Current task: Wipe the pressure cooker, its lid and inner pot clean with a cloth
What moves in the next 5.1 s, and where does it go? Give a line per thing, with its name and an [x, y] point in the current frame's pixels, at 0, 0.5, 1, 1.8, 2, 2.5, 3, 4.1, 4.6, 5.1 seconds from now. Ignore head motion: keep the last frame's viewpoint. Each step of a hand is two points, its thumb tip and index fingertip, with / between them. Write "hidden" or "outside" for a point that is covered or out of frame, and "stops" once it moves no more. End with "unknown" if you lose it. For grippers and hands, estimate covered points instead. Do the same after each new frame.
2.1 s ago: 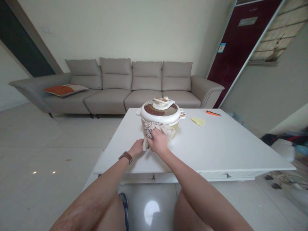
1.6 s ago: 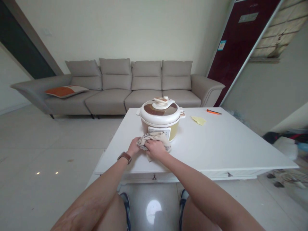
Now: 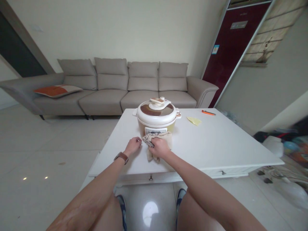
white and gold pressure cooker: [157, 120] [157, 120] [157, 120] [157, 120] [156, 122] [155, 121] [156, 121] [154, 124] [150, 123] [151, 124]
beige patterned cloth: [157, 143] [154, 140] [176, 134] [175, 133] [178, 131] [176, 134] [175, 135] [174, 150] [167, 151] [178, 149]
left hand: [141, 142]/[142, 143] [142, 138]/[143, 138] [144, 134]/[143, 129] [149, 139]/[144, 130] [150, 139]/[144, 129] [156, 142]/[143, 129] [159, 143]/[145, 129] [153, 145]/[134, 129] [142, 140]/[130, 122] [141, 144]/[130, 125]
right hand: [151, 147]/[152, 145] [149, 145]/[151, 143] [178, 133]/[177, 133] [176, 130]/[177, 127] [179, 127]/[182, 124] [178, 123]/[180, 114] [178, 124]/[181, 114] [176, 140]/[176, 128] [168, 143]/[166, 130] [178, 142]/[183, 133]

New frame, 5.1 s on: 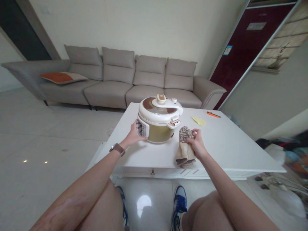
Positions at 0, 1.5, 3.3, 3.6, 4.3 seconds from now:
beige patterned cloth: [185, 146] [164, 136] [175, 117] [173, 117] [170, 120]
right hand: [185, 140]/[191, 131] [160, 143]/[161, 139] [173, 126]/[170, 115] [171, 128]/[165, 117] [168, 132]/[161, 121]

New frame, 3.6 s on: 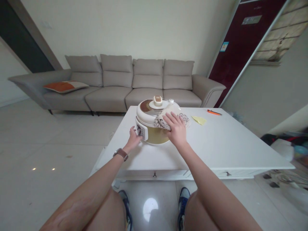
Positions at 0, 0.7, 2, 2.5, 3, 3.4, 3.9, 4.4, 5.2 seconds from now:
beige patterned cloth: [169, 118] [166, 121] [170, 117] [167, 116] [159, 114] [162, 115] [169, 117] [169, 118] [161, 141]
right hand: [168, 129]/[161, 118] [165, 133]/[157, 122] [168, 126]/[162, 114] [160, 119]/[157, 110] [153, 116]/[149, 110] [160, 126]/[151, 116] [166, 130]/[158, 118] [169, 130]/[160, 119] [160, 150]/[154, 148]

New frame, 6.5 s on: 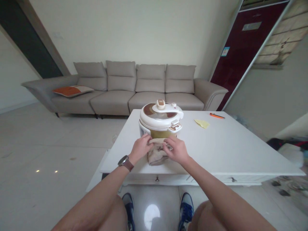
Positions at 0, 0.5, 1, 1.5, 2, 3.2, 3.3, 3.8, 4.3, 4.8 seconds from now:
beige patterned cloth: [157, 151] [153, 128] [158, 117] [156, 118] [157, 116] [167, 118] [167, 118] [157, 115] stops
left hand: [151, 143]/[152, 143] [145, 118]/[146, 115] [170, 125]/[163, 112] [162, 124]/[164, 114] [160, 120]/[161, 121] [176, 123]/[177, 122] [177, 123]/[179, 123] [155, 116]/[159, 116] [165, 116]/[163, 113] [162, 116]/[161, 116]
right hand: [164, 146]/[164, 146] [181, 129]/[182, 130] [183, 128]/[183, 129] [183, 129]/[181, 131] [183, 130]/[180, 132] [189, 132]/[186, 135] [190, 132]/[186, 134] [189, 133]/[186, 136] [186, 132]/[184, 136] [185, 134]/[183, 138]

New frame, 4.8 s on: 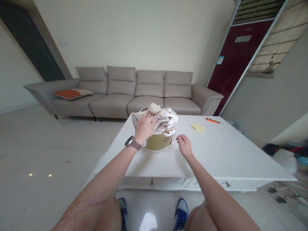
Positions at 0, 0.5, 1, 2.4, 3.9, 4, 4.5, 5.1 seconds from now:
beige patterned cloth: [152, 118] [159, 124] [154, 123] [157, 153] [133, 116] [149, 122] [150, 124] [151, 133]
left hand: [156, 119]/[156, 119] [163, 128]/[167, 123] [156, 129]/[160, 124] [159, 158]/[164, 157] [129, 112]/[135, 113] [150, 120]/[151, 118] [155, 128]/[156, 118] [151, 141]/[161, 138]
right hand: [178, 137]/[176, 141] [176, 135]/[174, 138] [172, 132]/[171, 135] [174, 132]/[174, 135] [172, 132]/[172, 137] [172, 131]/[172, 137] [171, 132]/[172, 137] [175, 132]/[174, 135]

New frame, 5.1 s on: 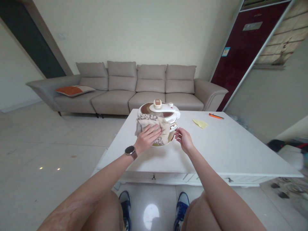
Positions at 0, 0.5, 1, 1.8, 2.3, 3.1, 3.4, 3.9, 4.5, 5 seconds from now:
beige patterned cloth: [153, 128] [152, 148] [125, 125] [160, 102] [162, 102] [157, 101] [154, 107] [166, 113] [169, 120] [141, 120]
left hand: [152, 137]/[162, 134] [152, 155]/[160, 154] [119, 119]/[118, 121] [161, 100]/[161, 99] [163, 100]/[164, 98] [157, 99]/[158, 98] [152, 111]/[155, 106] [172, 119]/[174, 117] [173, 128]/[177, 129] [138, 123]/[138, 119]
right hand: [177, 128]/[176, 131] [176, 127]/[175, 131] [177, 127]/[175, 131] [179, 130]/[176, 132] [179, 130]/[176, 132] [178, 130]/[176, 132] [181, 129]/[179, 132] [177, 130]/[175, 134] [184, 131]/[183, 133] [180, 131]/[179, 134]

